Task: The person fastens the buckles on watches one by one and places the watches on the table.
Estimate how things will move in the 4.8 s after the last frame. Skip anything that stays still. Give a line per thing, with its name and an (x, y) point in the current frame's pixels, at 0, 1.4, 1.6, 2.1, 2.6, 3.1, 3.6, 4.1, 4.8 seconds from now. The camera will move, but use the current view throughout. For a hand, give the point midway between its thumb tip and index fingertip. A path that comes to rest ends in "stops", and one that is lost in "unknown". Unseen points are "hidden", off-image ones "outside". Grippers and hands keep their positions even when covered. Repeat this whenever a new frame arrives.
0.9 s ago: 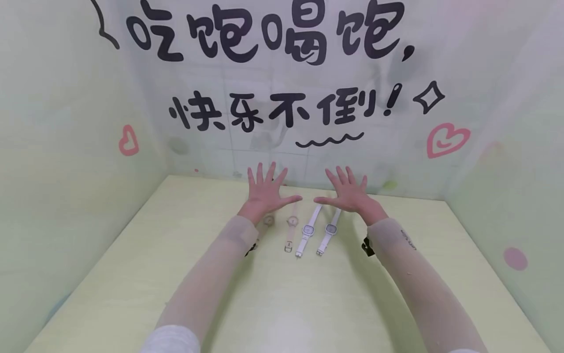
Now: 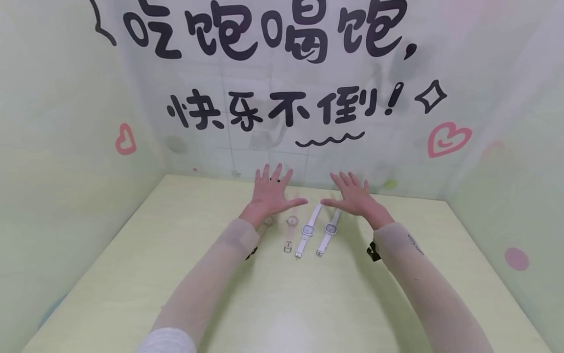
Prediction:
right hand: (319, 187) (321, 197) (321, 199) (320, 201) (318, 205) (315, 208) (312, 212) (308, 215) (306, 218)

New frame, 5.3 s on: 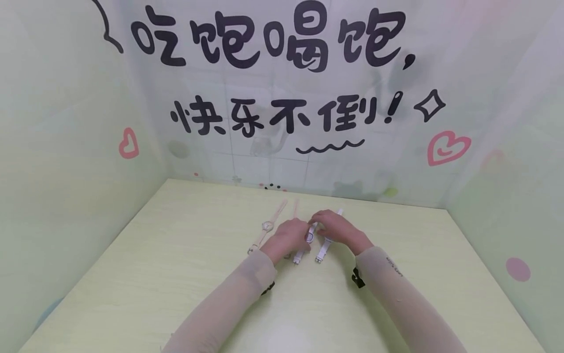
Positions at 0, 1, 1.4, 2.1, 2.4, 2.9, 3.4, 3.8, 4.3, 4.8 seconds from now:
white strap watch: (309, 236) (309, 236) (309, 233) (307, 226) (306, 225) stops
left hand: (299, 247) (293, 241) (292, 239) (288, 232) (287, 229) (287, 223) (287, 220) (285, 219) (286, 219) (282, 212)
right hand: (306, 229) (308, 230) (309, 228) (309, 223) (309, 222) (311, 222) (313, 226) (312, 229) (315, 227) (317, 227)

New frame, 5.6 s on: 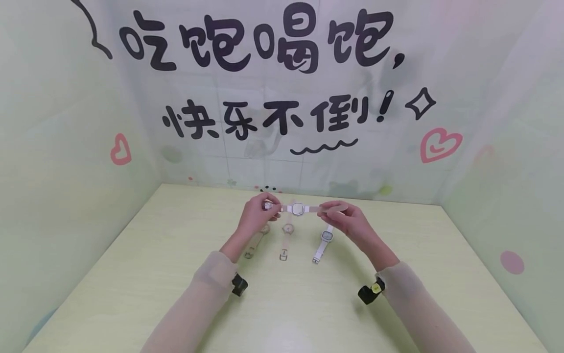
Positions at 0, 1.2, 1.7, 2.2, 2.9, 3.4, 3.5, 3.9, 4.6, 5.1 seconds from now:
white strap watch: (298, 209) (302, 212) (303, 215) (302, 219) (301, 222) stops
left hand: (272, 205) (271, 197) (271, 197) (274, 196) (276, 197) (278, 197) (278, 198) (279, 199) (283, 200) (285, 202)
right hand: (317, 209) (323, 202) (323, 203) (320, 205) (314, 207) (311, 207) (310, 208) (308, 210) (307, 212) (304, 213)

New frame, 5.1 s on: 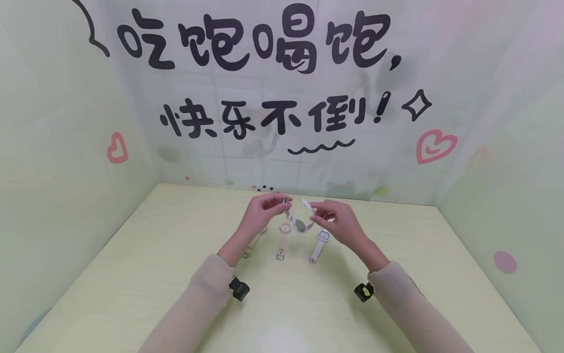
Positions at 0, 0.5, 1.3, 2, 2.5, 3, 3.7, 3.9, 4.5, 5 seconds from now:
left hand: (283, 202) (284, 203) (289, 206) (289, 210) (288, 207) (286, 210) (284, 207) (282, 206) (287, 202) (297, 215)

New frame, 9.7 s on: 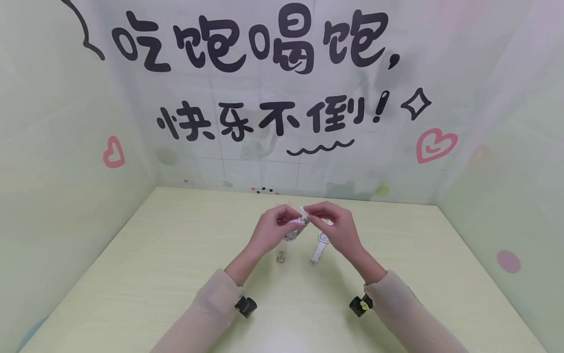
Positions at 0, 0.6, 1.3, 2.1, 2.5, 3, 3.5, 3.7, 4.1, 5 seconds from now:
right hand: (299, 213) (299, 217) (299, 220) (297, 224) (298, 222) (298, 222) (296, 226) (295, 226) stops

